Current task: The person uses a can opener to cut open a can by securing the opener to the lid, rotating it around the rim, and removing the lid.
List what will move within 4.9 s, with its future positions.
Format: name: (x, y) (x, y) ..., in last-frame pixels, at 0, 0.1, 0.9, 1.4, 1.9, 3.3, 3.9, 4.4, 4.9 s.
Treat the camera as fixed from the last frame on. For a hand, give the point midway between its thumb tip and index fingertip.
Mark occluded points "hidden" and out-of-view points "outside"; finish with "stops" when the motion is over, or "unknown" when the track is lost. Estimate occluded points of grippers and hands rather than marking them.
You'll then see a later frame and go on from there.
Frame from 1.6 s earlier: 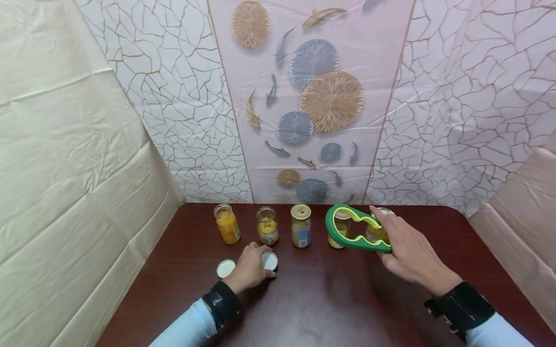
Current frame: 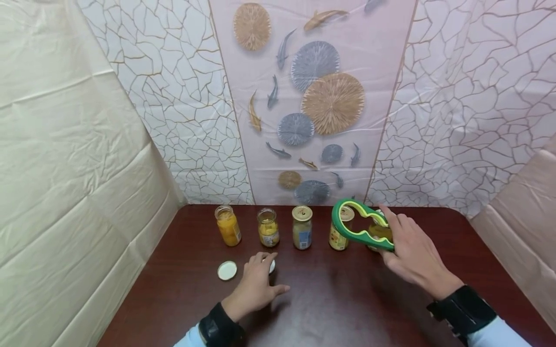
green and yellow jar opener: (363, 226) (363, 226) (360, 228) (362, 230) (356, 231) (323, 242) (323, 248) (319, 250) (319, 254)
glass jar with blue label: (302, 231) (302, 231) (302, 231) (303, 228) (302, 235) (320, 264) (319, 269) (319, 271) (321, 275)
gold lid with white underside: (302, 213) (302, 213) (302, 213) (302, 213) (302, 220) (331, 244) (334, 250) (329, 253) (329, 255)
left hand: (289, 267) (290, 269) (303, 229) (313, 227) (314, 233) (336, 255) (335, 260) (336, 269) (338, 272)
right hand: (383, 225) (383, 226) (383, 227) (384, 230) (379, 229) (354, 239) (354, 248) (350, 255) (350, 252)

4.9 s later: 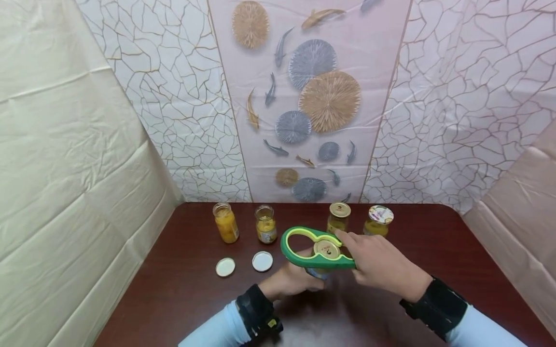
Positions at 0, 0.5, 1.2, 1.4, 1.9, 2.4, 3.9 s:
green and yellow jar opener: (317, 250) (319, 250) (354, 226) (355, 227) (354, 228) (356, 229) (357, 237)
glass jar with blue label: (319, 270) (320, 271) (305, 268) (303, 265) (303, 246) (308, 236) (305, 221)
gold lid with white underside: (327, 251) (329, 252) (361, 229) (361, 229) (361, 231) (363, 232) (364, 239)
left hand: (335, 267) (336, 266) (321, 265) (319, 261) (315, 245) (318, 236) (309, 238)
right hand: (347, 247) (350, 247) (379, 232) (380, 232) (380, 233) (383, 234) (380, 242)

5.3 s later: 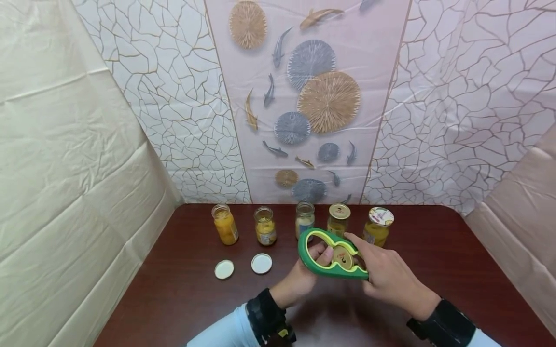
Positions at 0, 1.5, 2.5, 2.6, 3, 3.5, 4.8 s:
green and yellow jar opener: (333, 255) (371, 230) (370, 233) (369, 236) (365, 235) (367, 230) (377, 229)
gold lid with white underside: (342, 258) (309, 259) (303, 260) (303, 260) (304, 262) (298, 260) (298, 260)
left hand: (343, 249) (322, 258) (316, 262) (316, 262) (317, 260) (321, 275) (352, 223)
right hand: (360, 250) (394, 233) (389, 237) (388, 239) (390, 238) (396, 233) (403, 235)

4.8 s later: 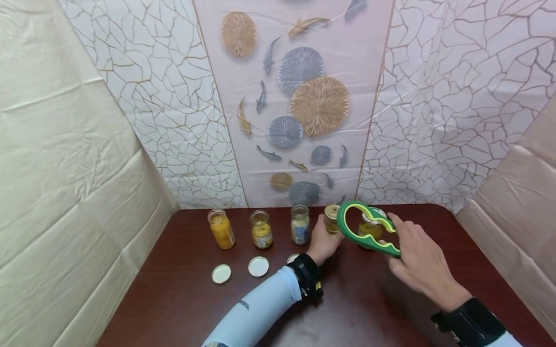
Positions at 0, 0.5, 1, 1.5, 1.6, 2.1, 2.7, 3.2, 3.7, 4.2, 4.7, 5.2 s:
green and yellow jar opener: (369, 228) (364, 227) (348, 236) (332, 244) (333, 244) (332, 247) (330, 255) (333, 253) (361, 232) (366, 235) (369, 242) (371, 244)
glass jar with yellow label: (332, 226) (331, 240) (324, 252) (328, 261) (328, 261) (328, 265) (328, 273) (330, 272) (314, 273) (314, 268) (329, 242) (332, 238)
gold lid with white underside: (334, 212) (330, 222) (332, 238) (340, 246) (341, 246) (340, 250) (337, 256) (341, 253) (366, 234) (372, 237) (373, 245) (377, 247)
left hand: (346, 224) (345, 229) (339, 250) (347, 252) (348, 252) (347, 258) (346, 264) (348, 264) (328, 274) (327, 261) (343, 239) (343, 237)
right hand: (394, 233) (390, 230) (378, 236) (362, 242) (363, 244) (363, 252) (360, 253) (362, 251) (384, 239) (389, 240) (390, 245) (391, 247)

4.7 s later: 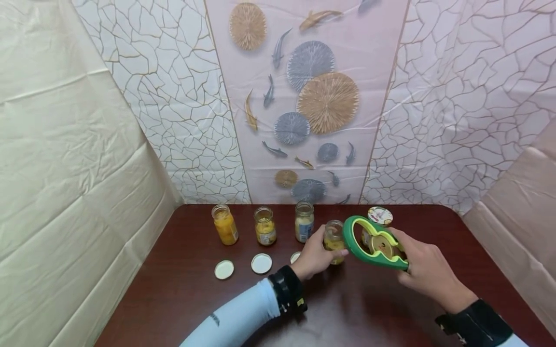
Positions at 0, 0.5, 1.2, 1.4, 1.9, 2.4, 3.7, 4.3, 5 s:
green and yellow jar opener: (375, 243) (377, 245) (368, 247) (368, 245) (369, 244) (365, 250) (338, 271) (368, 238) (376, 239)
glass jar with yellow label: (334, 242) (337, 237) (338, 222) (338, 221) (338, 227) stops
gold lid with white underside: (381, 247) (384, 249) (374, 250) (374, 248) (375, 247) (372, 253) (348, 272) (320, 276) (331, 285)
left hand: (348, 239) (348, 236) (348, 223) (348, 222) (343, 254) (332, 268) (353, 262) (330, 268) (345, 288)
right hand: (396, 246) (398, 248) (390, 252) (390, 250) (392, 248) (387, 253) (362, 266) (387, 240) (392, 239)

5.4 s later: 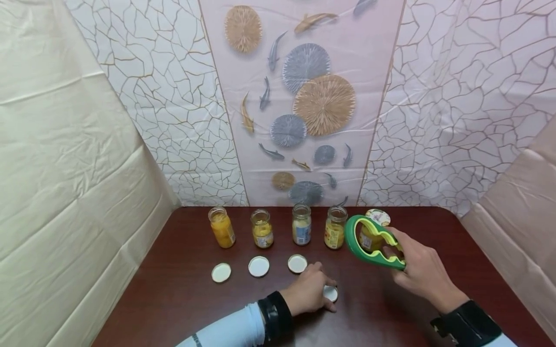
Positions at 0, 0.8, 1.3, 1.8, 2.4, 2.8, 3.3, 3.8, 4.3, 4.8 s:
green and yellow jar opener: (374, 243) (371, 243) (373, 239) (401, 222) (394, 229) (397, 229) (402, 232) (388, 231) (367, 240) (363, 246)
gold lid with white underside: (329, 293) (337, 270) (339, 270) (337, 267) (337, 267) (337, 267) (337, 267) (337, 267) hidden hidden
wide jar with patterned white lid: (373, 230) (373, 230) (373, 230) (373, 230) (373, 230) (373, 230) (379, 228) (375, 243) (364, 253) (367, 257)
left hand: (342, 296) (348, 271) (350, 268) (337, 278) (360, 267) (375, 238) (384, 231) (381, 248) (371, 256) (375, 259)
right hand: (389, 242) (386, 242) (389, 240) (412, 227) (410, 232) (416, 231) (423, 236) (409, 234) (392, 241) (386, 248)

